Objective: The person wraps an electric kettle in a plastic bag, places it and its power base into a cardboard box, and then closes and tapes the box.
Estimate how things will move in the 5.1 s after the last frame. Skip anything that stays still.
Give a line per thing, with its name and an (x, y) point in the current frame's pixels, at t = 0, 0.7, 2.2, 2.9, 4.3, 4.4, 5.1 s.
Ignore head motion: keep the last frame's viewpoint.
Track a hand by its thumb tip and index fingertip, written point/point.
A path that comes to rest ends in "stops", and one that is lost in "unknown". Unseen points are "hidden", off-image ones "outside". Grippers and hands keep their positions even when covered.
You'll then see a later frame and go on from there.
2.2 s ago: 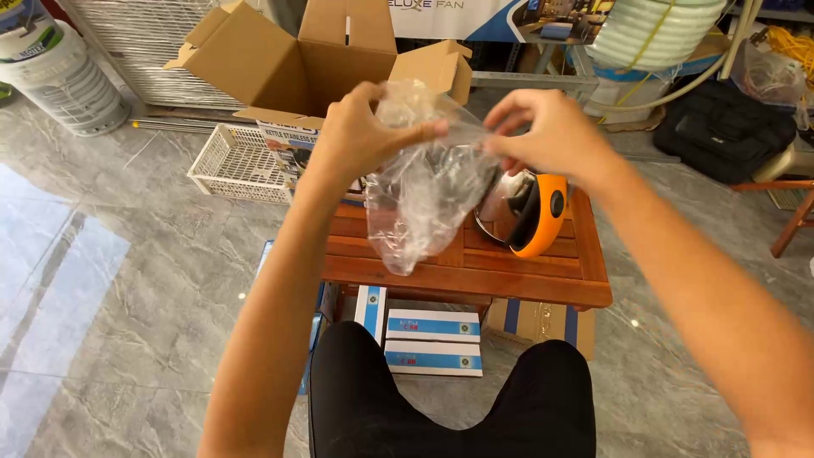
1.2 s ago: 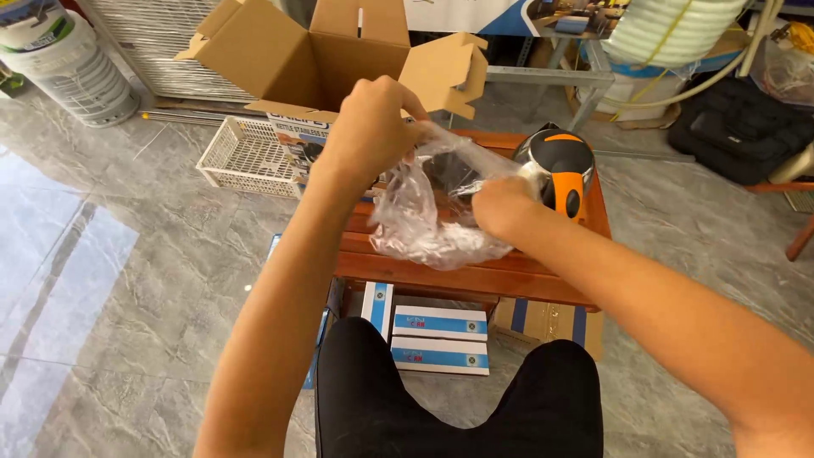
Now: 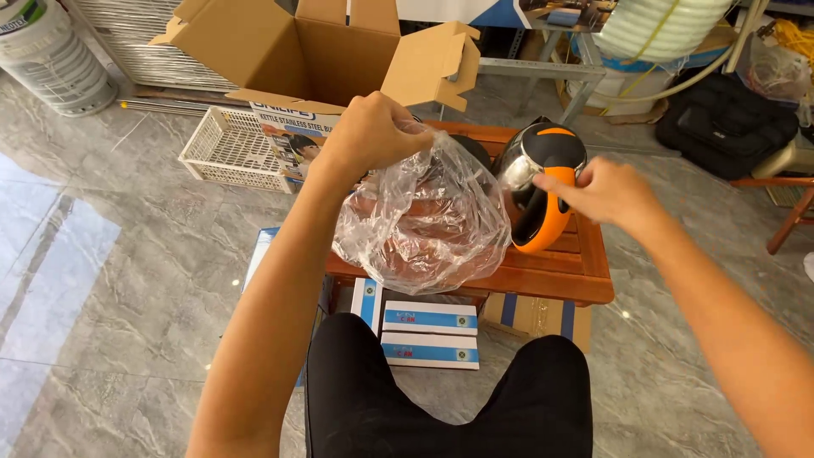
clear plastic bag: (424, 219) (433, 216) (436, 236) (452, 217) (453, 155) (452, 156) (507, 211)
steel electric kettle with orange handle: (537, 181) (570, 174) (562, 180) (580, 170) (550, 182) (558, 192) (647, 189)
left hand: (428, 140)/(419, 142) (450, 134)/(444, 134) (480, 161)/(475, 143) (508, 181)/(467, 127) (558, 185)/(604, 151) (532, 180)/(564, 145) (566, 159)/(518, 124)
right hand: (537, 178)/(577, 191) (596, 162)/(617, 178) (622, 182)/(636, 207) (637, 185)/(646, 212) (598, 213)/(604, 240) (602, 223)/(610, 248) (699, 238)/(729, 276)

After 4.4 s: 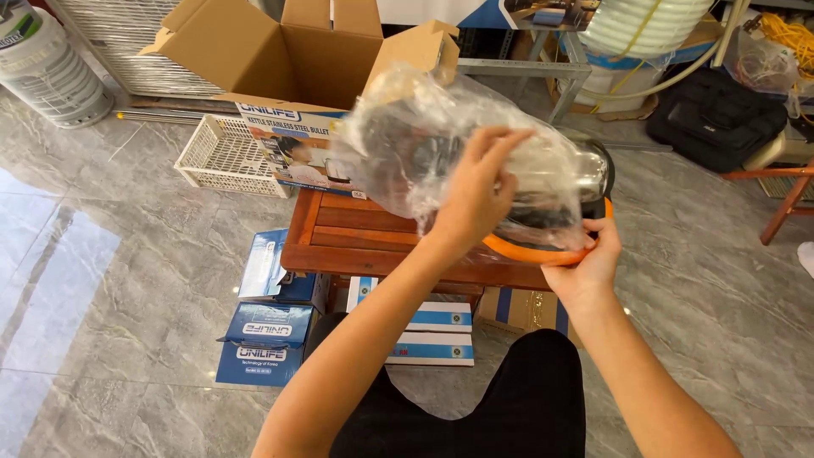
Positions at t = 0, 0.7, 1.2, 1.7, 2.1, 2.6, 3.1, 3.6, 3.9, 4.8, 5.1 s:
clear plastic bag: (432, 153) (486, 205) (452, 237) (423, 237) (419, 235) (402, 244) (402, 226) (426, 271) (448, 288) (455, 273) (458, 272)
steel electric kettle with orange handle: (534, 184) (615, 178) (541, 196) (501, 189) (503, 189) (483, 197) (506, 189) (496, 183) (497, 188) (472, 190) (466, 189)
left hand: (511, 174)/(539, 139) (536, 151)/(495, 120) (482, 173)/(464, 175) (502, 206)/(457, 167) (483, 192)/(419, 162) (495, 224)/(461, 225) (494, 195)/(464, 200) (481, 184)/(451, 190) (473, 186)/(445, 194) (439, 207)/(421, 198) (426, 203)/(412, 193)
right hand: (580, 213)/(589, 238) (670, 224)/(700, 260) (559, 226)/(569, 252) (493, 233)/(497, 257) (477, 231)/(483, 245) (445, 250)/(454, 231) (551, 253)/(533, 286) (515, 247)/(511, 252) (555, 234)/(556, 234) (533, 205)/(531, 197) (514, 206)/(512, 206)

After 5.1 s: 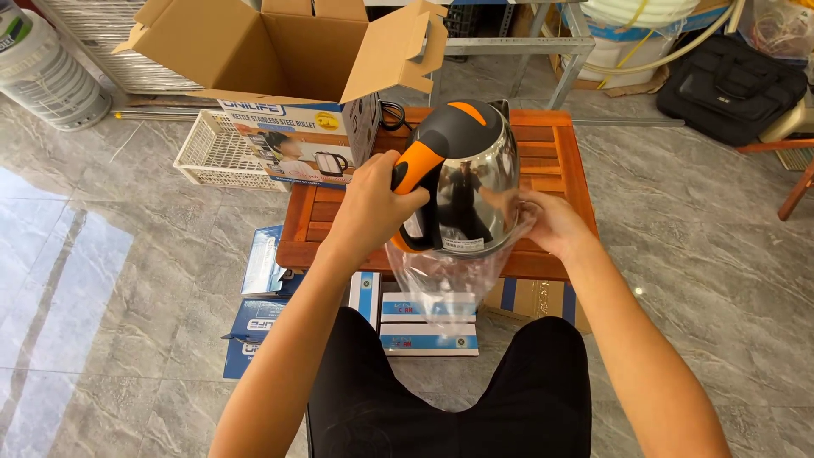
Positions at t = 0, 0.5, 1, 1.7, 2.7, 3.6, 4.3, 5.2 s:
clear plastic bag: (455, 265) (463, 254) (465, 247) (491, 218) (482, 189) (461, 215) (455, 189) (472, 181)
steel electric kettle with orange handle: (460, 178) (455, 181) (456, 178) (455, 170) (461, 179) (457, 189) (485, 184) (476, 190)
left hand: (418, 195)/(404, 185) (421, 200)/(407, 184) (423, 193)/(407, 179) (434, 196)/(415, 185) (363, 153)/(371, 144) (403, 186)/(384, 168) (371, 163)/(371, 149) (387, 102)/(395, 95)
right hand: (514, 193)/(511, 193) (527, 176)/(525, 171) (521, 210)/(526, 208) (523, 162)/(526, 165) (561, 134)/(568, 113) (460, 213)/(435, 198) (479, 205)/(475, 215) (565, 143)/(553, 135)

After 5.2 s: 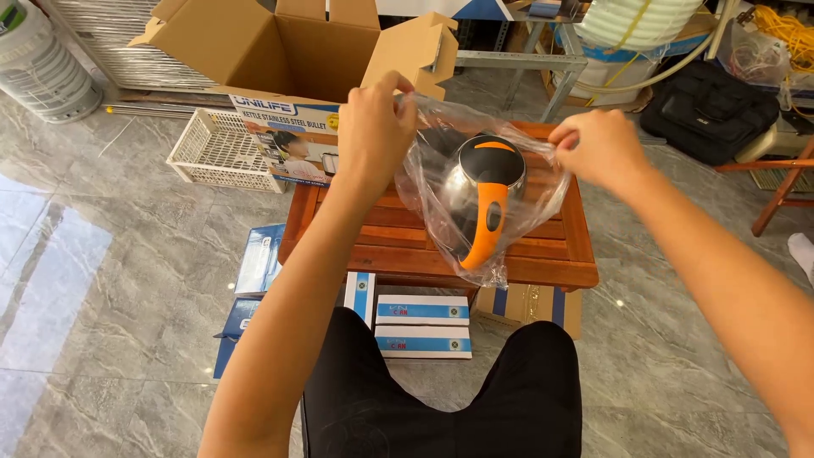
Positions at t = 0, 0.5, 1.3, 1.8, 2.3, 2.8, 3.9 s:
clear plastic bag: (477, 184) (478, 180) (486, 180) (484, 177) (500, 163) (509, 163) (482, 181)
left hand: (400, 105)/(408, 99) (393, 90)/(406, 82) (442, 173)/(433, 66) (436, 95)/(455, 88) (478, 76)/(492, 45) (503, 93)/(514, 34) (500, 140)/(492, 137)
right hand: (564, 152)/(552, 144) (597, 101)/(590, 84) (564, 179)/(574, 168) (552, 132)/(553, 115) (574, 122)/(589, 111) (590, 70)/(574, 68) (505, 130)/(503, 124)

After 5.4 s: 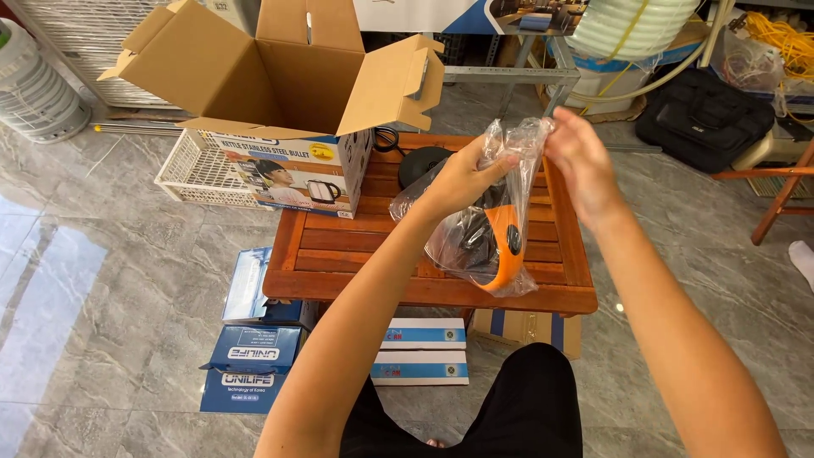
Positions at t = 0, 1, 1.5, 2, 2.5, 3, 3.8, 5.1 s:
clear plastic bag: (481, 206) (492, 210) (494, 206) (490, 199) (493, 203) (498, 214) (507, 213) (486, 213)
steel electric kettle with orange handle: (474, 226) (474, 226) (474, 226) (474, 226) (474, 226) (474, 226) (487, 223) (499, 214)
left hand: (521, 158)/(514, 149) (508, 112)/(527, 107) (526, 165)/(523, 99) (471, 133)/(475, 107) (469, 135)/(471, 158) (473, 147)/(463, 180) (494, 122)/(486, 129) (469, 105)/(494, 89)
right hand: (552, 134)/(553, 114) (531, 139)/(521, 148) (529, 138)/(535, 136) (570, 150)/(584, 122) (587, 145)/(616, 84) (515, 224)/(528, 233) (512, 244)/(537, 227) (543, 231)/(557, 202)

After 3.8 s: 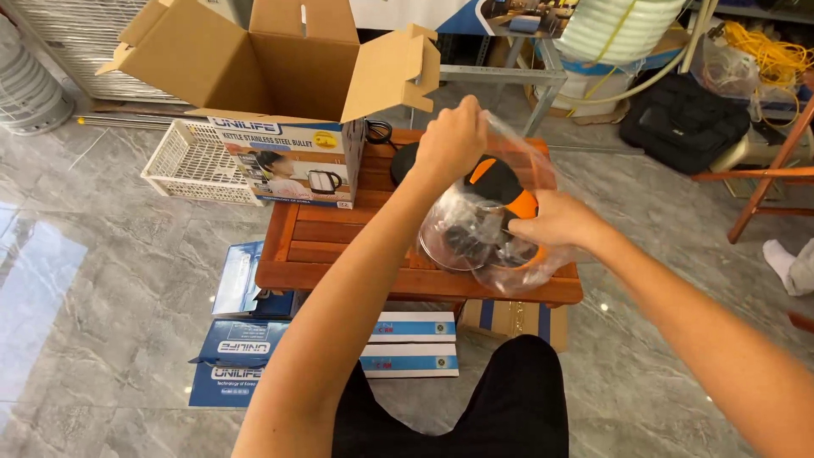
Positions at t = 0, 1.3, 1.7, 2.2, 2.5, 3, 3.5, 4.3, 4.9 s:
clear plastic bag: (496, 206) (476, 203) (465, 225) (491, 234) (447, 170) (510, 103) (564, 100) (513, 102) (509, 121)
steel electric kettle with orange handle: (477, 214) (489, 203) (507, 196) (585, 100) (602, 143) (515, 269) (483, 211) (469, 210) (469, 210)
left hand: (484, 117)/(477, 124) (463, 94)/(485, 83) (451, 131)/(461, 136) (415, 149)/(425, 157) (457, 77)/(462, 78) (541, 69)/(547, 65) (484, 122)/(511, 116) (454, 143)/(480, 144) (422, 176)/(448, 171)
right hand: (501, 236)/(525, 220) (531, 222)/(544, 194) (563, 199)/(572, 165) (671, 109)/(715, 59) (697, 134)/(715, 102) (571, 251)/(580, 244) (518, 207)/(538, 201) (510, 208)/(531, 208) (549, 209)/(554, 222)

